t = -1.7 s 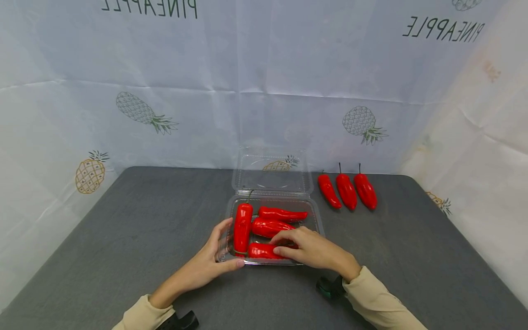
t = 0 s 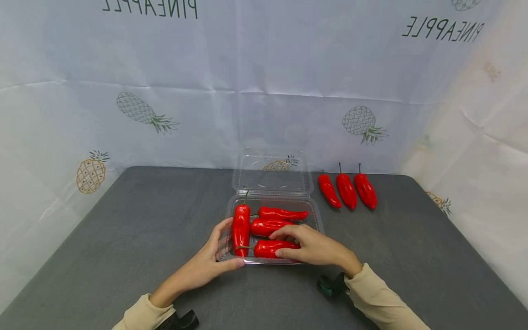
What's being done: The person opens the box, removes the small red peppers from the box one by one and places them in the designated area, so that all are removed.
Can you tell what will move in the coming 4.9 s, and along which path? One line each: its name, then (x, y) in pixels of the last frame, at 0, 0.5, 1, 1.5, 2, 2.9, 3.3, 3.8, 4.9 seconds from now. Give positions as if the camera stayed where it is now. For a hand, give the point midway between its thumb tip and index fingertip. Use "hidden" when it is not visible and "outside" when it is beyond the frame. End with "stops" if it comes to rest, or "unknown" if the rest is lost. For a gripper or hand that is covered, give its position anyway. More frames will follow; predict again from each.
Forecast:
small red pepper: (277, 249) (278, 250) (278, 248) (279, 243) (283, 233) (296, 217) (304, 209) (312, 206) (337, 193)
right hand: (273, 250) (274, 252) (274, 250) (276, 244) (278, 233) (294, 214) (305, 205) (313, 203) (340, 189)

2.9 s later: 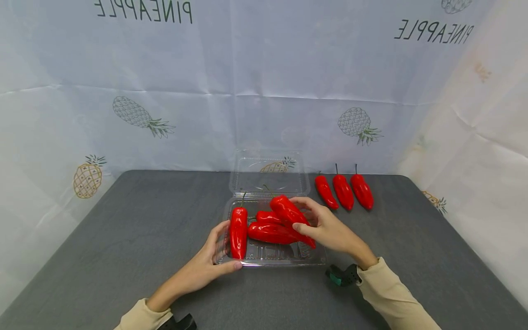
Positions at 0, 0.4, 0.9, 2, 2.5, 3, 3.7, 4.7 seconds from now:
small red pepper: (293, 218) (301, 211) (309, 207) (333, 194) (342, 191) (353, 188) (363, 185) (376, 187)
right hand: (291, 216) (301, 206) (310, 205) (336, 190) (345, 188) (357, 183) (369, 180) (382, 183)

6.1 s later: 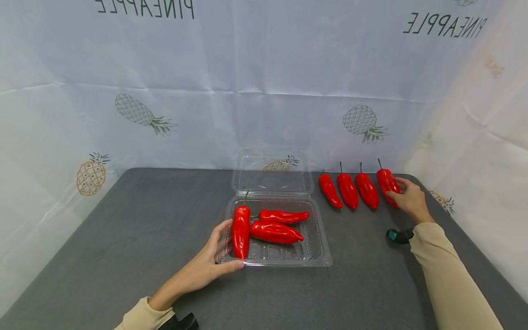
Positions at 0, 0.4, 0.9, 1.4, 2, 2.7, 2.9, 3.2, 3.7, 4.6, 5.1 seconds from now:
right hand: (396, 186) (396, 189) (396, 191) (396, 190) (394, 187) (386, 187) (383, 188) (375, 187) (362, 189) (341, 197) (325, 205)

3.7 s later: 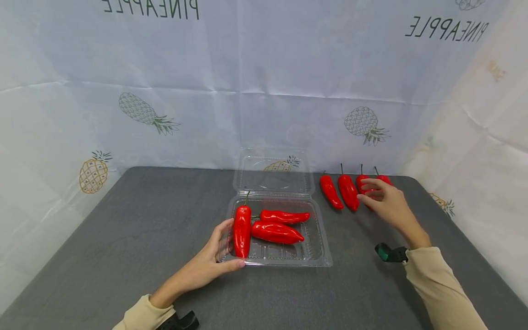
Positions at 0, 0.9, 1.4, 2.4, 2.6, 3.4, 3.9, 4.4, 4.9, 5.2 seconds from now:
right hand: (363, 190) (342, 198) (326, 205) (293, 222) (288, 224) (274, 235) (274, 239) (272, 242) (275, 237) (275, 238)

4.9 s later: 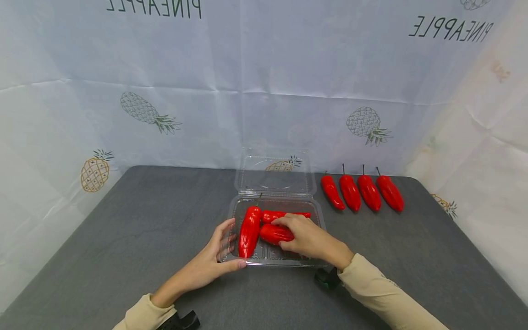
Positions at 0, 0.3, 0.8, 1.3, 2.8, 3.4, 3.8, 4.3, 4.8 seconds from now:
small red pepper: (283, 237) (284, 237) (284, 237) (291, 233) (301, 207) (317, 206) (328, 207) (336, 211) (339, 218)
right hand: (276, 237) (276, 238) (275, 238) (283, 234) (294, 206) (312, 204) (325, 204) (337, 206) (338, 212)

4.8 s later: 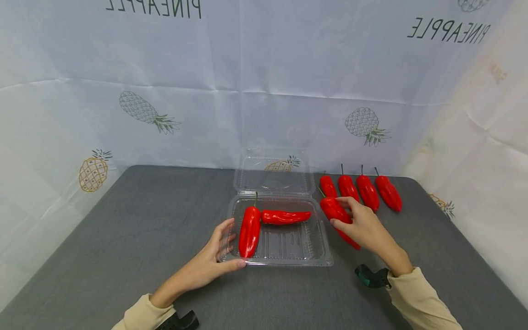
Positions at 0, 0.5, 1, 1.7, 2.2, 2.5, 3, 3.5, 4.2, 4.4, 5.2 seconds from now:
small red pepper: (338, 218) (339, 226) (340, 233) (344, 238) stops
right hand: (337, 212) (338, 218) (339, 224) (344, 228) (344, 226) (344, 225) (344, 223) (344, 220) (333, 216) (328, 215) (300, 222)

